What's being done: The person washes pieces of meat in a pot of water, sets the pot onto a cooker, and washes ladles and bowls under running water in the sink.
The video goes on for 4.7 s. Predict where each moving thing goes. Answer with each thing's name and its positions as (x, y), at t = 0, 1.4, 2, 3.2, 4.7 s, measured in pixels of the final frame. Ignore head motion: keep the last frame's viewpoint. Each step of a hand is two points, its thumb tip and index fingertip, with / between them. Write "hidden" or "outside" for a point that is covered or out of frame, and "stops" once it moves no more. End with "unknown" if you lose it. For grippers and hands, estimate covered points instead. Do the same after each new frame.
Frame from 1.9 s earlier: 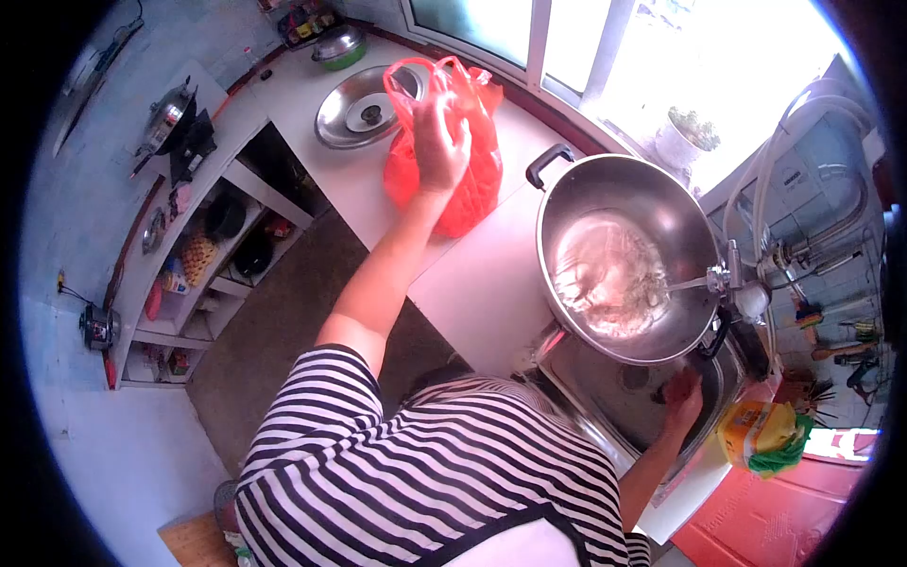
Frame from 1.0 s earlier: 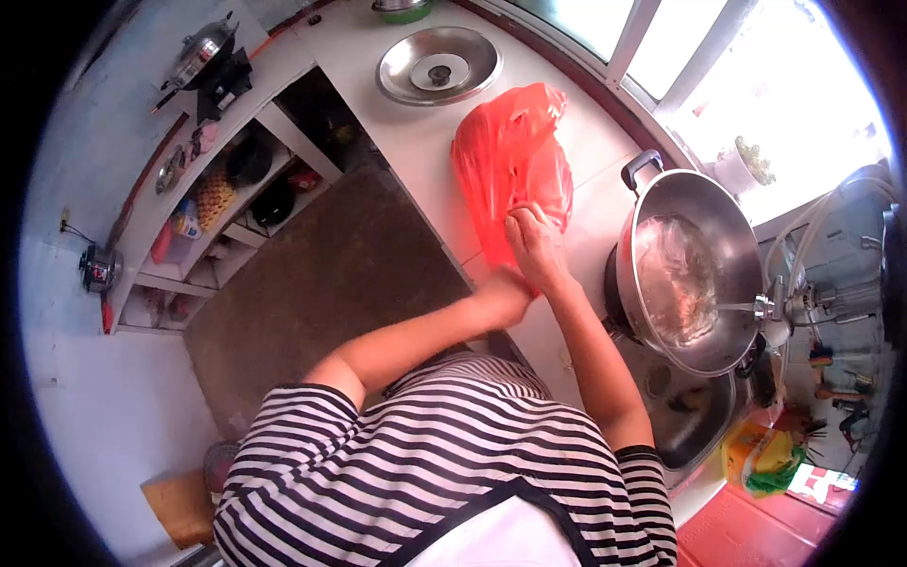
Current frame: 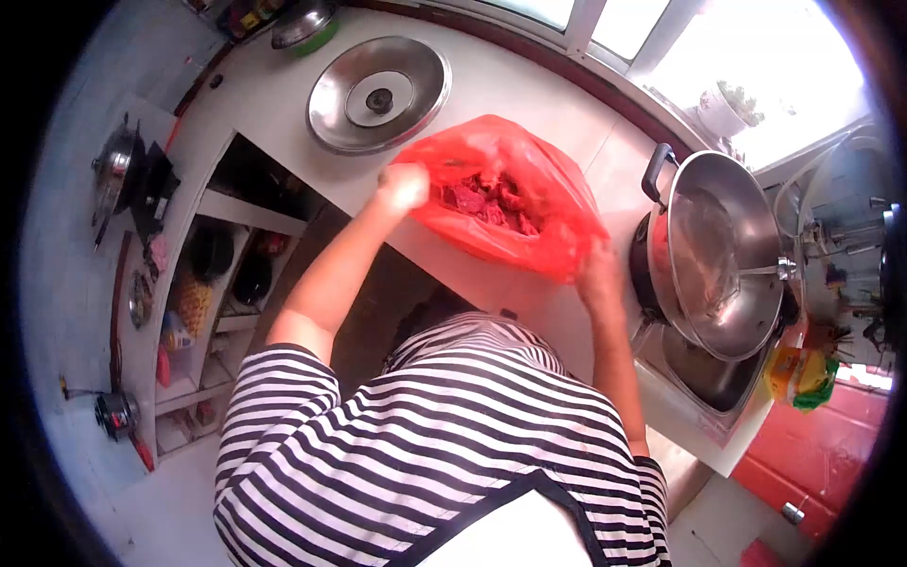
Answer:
red plastic bag: (503, 196) (529, 172) (527, 174) (526, 179) (560, 197)
long slab of raw meat: hidden hidden (590, 166) (692, 256) (692, 256)
left hand: (422, 187)/(417, 189) (506, 230)/(507, 232) (504, 183)/(514, 169) (494, 194)/(510, 153) (549, 60)/(560, 52)
right hand: (590, 254)/(593, 243) (521, 160)/(529, 151) (602, 160)/(587, 146) (566, 133)/(559, 121) (640, 149)/(624, 138)

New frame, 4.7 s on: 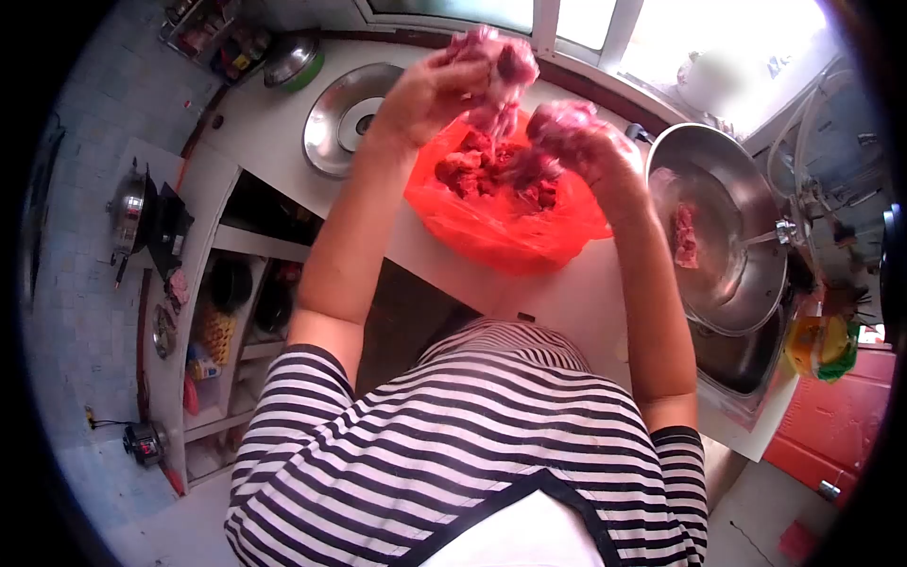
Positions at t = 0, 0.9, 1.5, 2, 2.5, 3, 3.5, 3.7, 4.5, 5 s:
red plastic bag: (507, 206) (507, 206) (496, 167) (498, 159) stops
handful of raw meat: (493, 74) (682, 226) hidden hidden hidden hidden hidden hidden hidden hidden
handful of raw meat: (558, 135) (725, 263) hidden hidden hidden hidden hidden hidden hidden hidden
clump of raw meat pieces: hidden hidden hidden (501, 155) (502, 154) (497, 136) (495, 127) (493, 117) (735, 220) (741, 210)
left hand: (478, 65)/(491, 55) (689, 218)/(695, 186) (496, 248)/(507, 254) (490, 124)/(501, 132) (493, 159)/(500, 141) (493, 137)/(501, 133) (475, 114)/(498, 107) (462, 106)/(494, 88) (740, 188)/(739, 179) (733, 183)/(732, 183)
right hand: (587, 129)/(573, 122) (747, 247)/(750, 235) (520, 182)/(523, 181) (523, 174)/(525, 141) (523, 163)/(521, 145) (499, 162)/(503, 150) (494, 158)/(502, 145) (507, 143)/(510, 140) (745, 253)/(750, 242) (722, 238)/(742, 208)

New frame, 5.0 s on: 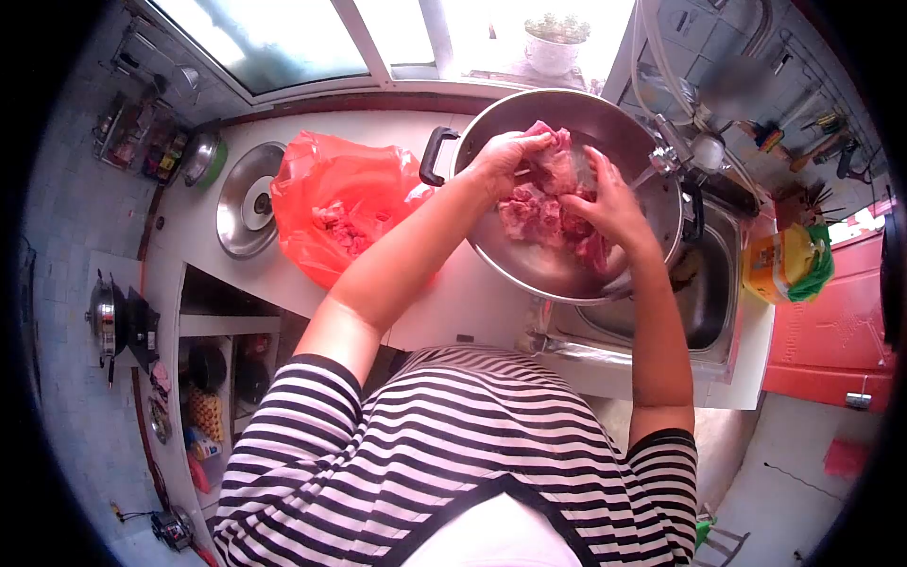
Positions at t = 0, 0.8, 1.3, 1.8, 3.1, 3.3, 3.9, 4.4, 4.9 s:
red plastic bag: (347, 203) (347, 203) (347, 203) (324, 228) (343, 186) stops
clump of raw meat pieces: (553, 163) (557, 186) (569, 186) (437, 206) hidden hidden hidden hidden hidden
large bunch of raw meat: hidden hidden hidden hidden (338, 223) (332, 218) (298, 144) (467, 36) (574, 158)
left hand: (549, 136)/(553, 137) (557, 147)/(552, 152) (409, 135)/(423, 144) (338, 277)/(340, 279) (321, 229)/(332, 210) (313, 228)/(325, 215) (273, 166)/(296, 123) (431, 3)/outside (551, 146)/(569, 127)
right hand: (567, 199)/(587, 157) (577, 180)/(556, 168) (569, 152)/(575, 158) (318, 215)/(322, 205) (339, 239)/(354, 213) (337, 233)/(347, 213) (324, 161)/(324, 118) (536, 3)/outside (630, 159)/(622, 129)

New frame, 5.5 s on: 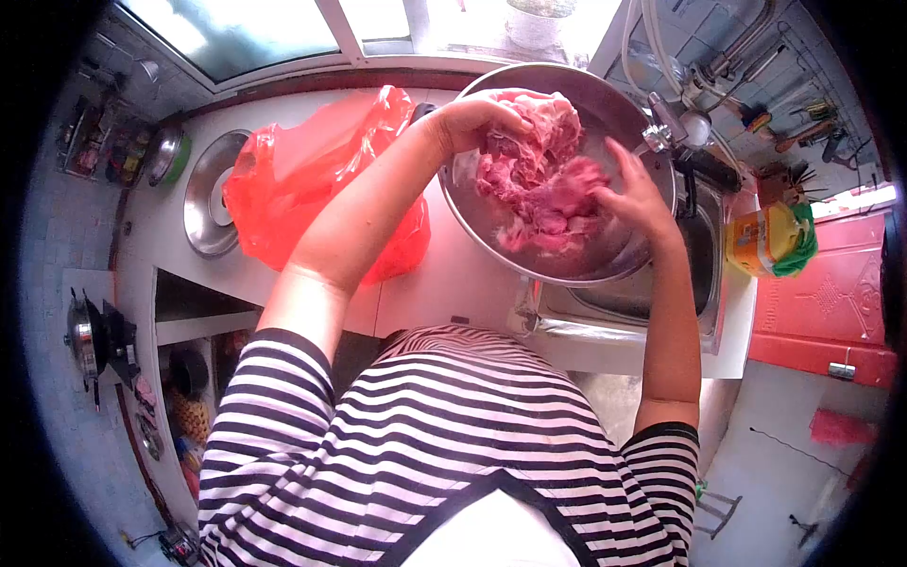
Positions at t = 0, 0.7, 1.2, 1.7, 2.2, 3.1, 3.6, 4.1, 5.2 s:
large bunch of raw meat: (536, 135) (532, 150) (512, 146) (511, 146) (549, 160) hidden hidden hidden hidden
strip of raw meat: hidden hidden hidden hidden hidden (592, 140) (549, 171) (501, 161) (566, 143)
left hand: (531, 130)/(556, 106) (534, 149)/(540, 138) (499, 147)/(503, 134) (511, 109)/(513, 109) (542, 168)/(541, 142) (579, 199)/(577, 186) (534, 188)/(545, 171) (500, 75)/(504, 84) (544, 161)/(543, 173)
right hand: (600, 178)/(601, 149) (556, 135)/(552, 113) (534, 128)/(528, 102) (581, 137)/(586, 104) (579, 192)/(580, 155) (600, 107)/(613, 91) (595, 131)/(611, 108) (561, 143)/(560, 115) (590, 110)/(582, 102)

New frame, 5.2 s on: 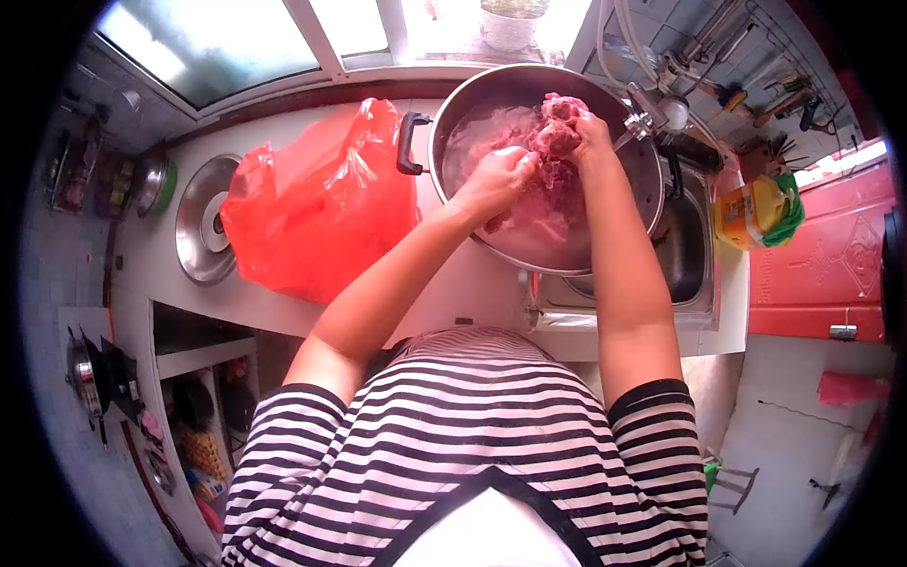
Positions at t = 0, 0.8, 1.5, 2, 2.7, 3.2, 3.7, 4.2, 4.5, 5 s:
red plastic bag: (320, 198) (320, 198) (320, 198) (320, 198) (320, 198) (334, 238) (323, 232) (315, 241) stops
strip of raw meat: (553, 139) (537, 165) (526, 163) (509, 150) hidden hidden hidden hidden hidden hidden
bunch of raw meat chunks: hidden hidden hidden hidden hidden hidden hidden (320, 278) (319, 275) (328, 257)
left hand: (535, 158)/(535, 170) (518, 130)/(535, 140) (526, 160)/(527, 141) (512, 135)/(520, 122) (299, 148)/(306, 145) (317, 296)/(323, 293) (290, 249)/(293, 235) (289, 271)/(281, 245) (278, 253)/(284, 243) (310, 254)/(316, 243)
right hand: (572, 106)/(564, 99) (569, 123)/(562, 131) (659, 167)/(665, 158) (681, 142)/(678, 131) (388, 147)/(382, 128) (375, 266)/(380, 266) (332, 264)/(335, 256) (333, 281)/(324, 260) (325, 285)/(324, 257) (317, 276)/(318, 256)

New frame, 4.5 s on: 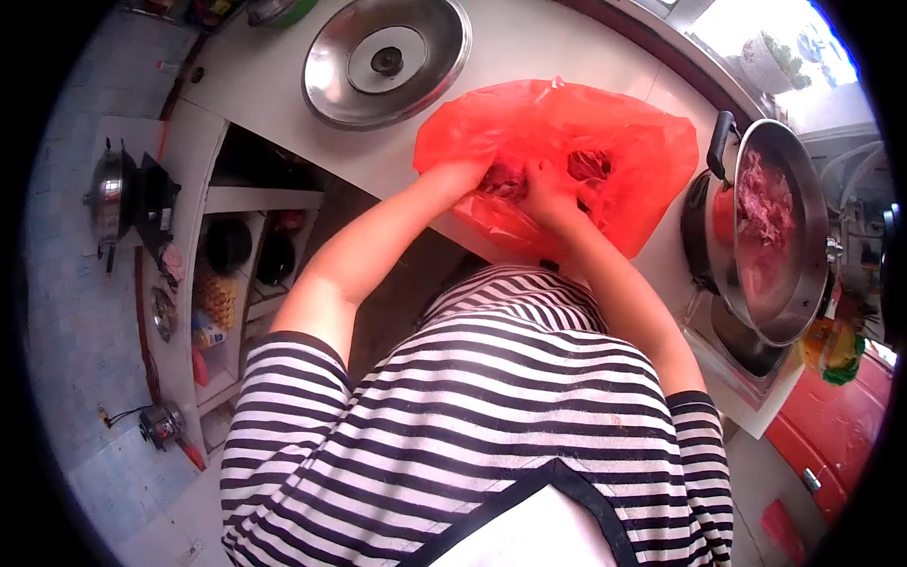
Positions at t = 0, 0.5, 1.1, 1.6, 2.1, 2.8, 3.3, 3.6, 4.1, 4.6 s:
red plastic bag: (560, 163) (560, 163) (560, 163) (560, 163) (560, 163) (560, 163) (560, 163) (558, 149) (545, 161) (536, 149)
bunch of raw meat chunks: (505, 180) (520, 165) (760, 160) (801, 241) (785, 231) (780, 216) (766, 207) stops
small bunch of raw meat: hidden hidden hidden hidden hidden hidden hidden hidden (470, 166) (507, 150)
left hand: (499, 139)/(505, 130) (519, 156)/(528, 147) (794, 154)/(794, 131) (823, 270)/(811, 246) (802, 257)/(799, 240) (801, 186)/(796, 187) (744, 160)/(737, 172) (522, 183)/(517, 181) (454, 153)/(465, 145) (453, 137)/(455, 136)
right hand: (517, 198)/(530, 166) (517, 185)/(523, 162) (794, 211)/(786, 173) (829, 247)/(828, 235) (812, 218)/(818, 209) (826, 236)/(830, 228) (828, 242)/(823, 227) (636, 186)/(627, 174) (475, 173)/(479, 148) (515, 154)/(500, 135)

